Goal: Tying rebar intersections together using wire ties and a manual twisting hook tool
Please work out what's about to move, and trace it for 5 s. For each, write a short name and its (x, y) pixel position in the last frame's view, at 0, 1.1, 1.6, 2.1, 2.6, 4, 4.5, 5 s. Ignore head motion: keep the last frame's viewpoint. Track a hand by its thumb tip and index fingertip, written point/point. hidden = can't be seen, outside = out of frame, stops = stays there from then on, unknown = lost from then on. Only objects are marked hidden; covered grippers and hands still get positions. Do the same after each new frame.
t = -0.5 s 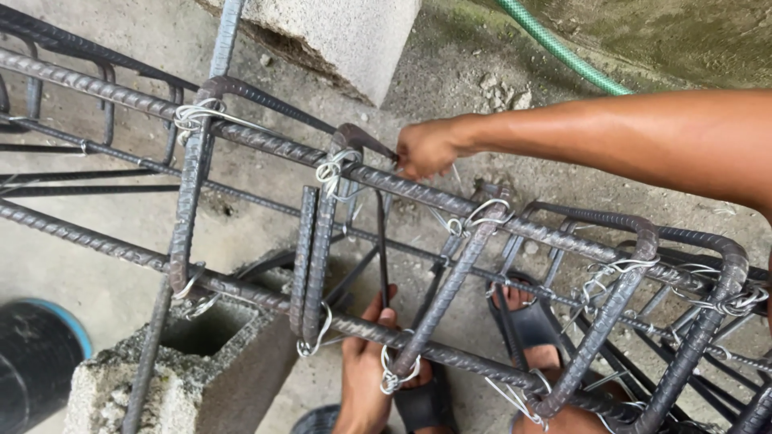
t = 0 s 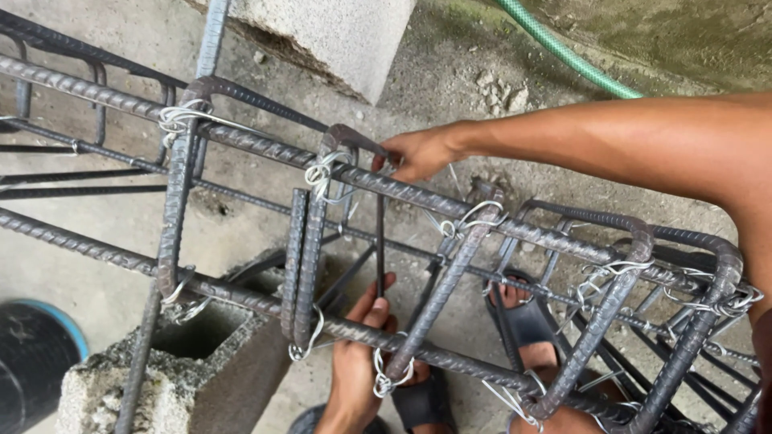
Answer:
steel twisting hook tool: (380, 245) (374, 265) (379, 258) (380, 255) (381, 253) (384, 243) stops
left hand: (381, 310)/(395, 281) (387, 348)/(380, 314) (391, 340)/(384, 312) (390, 330)/(389, 298) (389, 325)/(392, 294) (393, 308)/(397, 277) (391, 300)/(396, 270) (386, 299)/(399, 270)
right hand: (389, 185)/(378, 174) (385, 186)/(381, 171) (384, 186)/(380, 186) (381, 189)/(379, 185) (383, 190)/(367, 183) (387, 198)/(373, 175) (390, 199)/(370, 177) (397, 203)/(382, 178)

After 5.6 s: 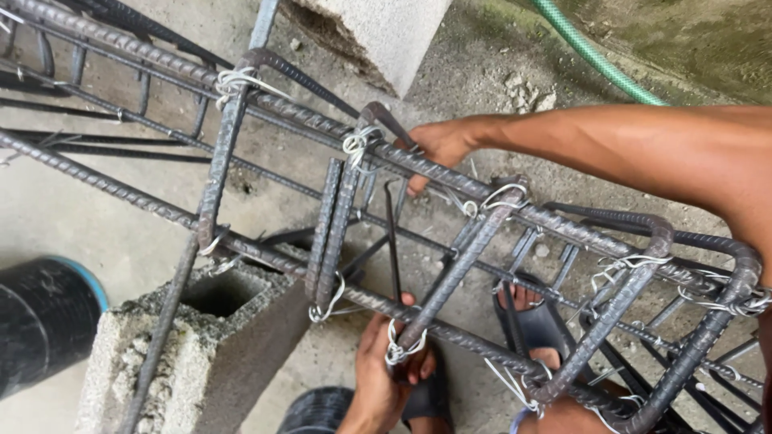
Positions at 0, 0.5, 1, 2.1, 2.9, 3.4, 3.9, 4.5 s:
left hand: (395, 317)/(412, 298) (397, 341)/(410, 324) (405, 336)/(411, 336) (401, 347)/(408, 339) (389, 346)/(395, 341) (392, 341)/(393, 315) (393, 343)/(399, 316) (401, 336)/(397, 299)
right hand: (416, 194)/(415, 176) (421, 191)/(410, 169) (399, 185)/(418, 173) (409, 183)/(416, 180) (405, 182)/(434, 171) (401, 178)/(432, 175) (397, 171)/(428, 173) (407, 176)/(428, 176)

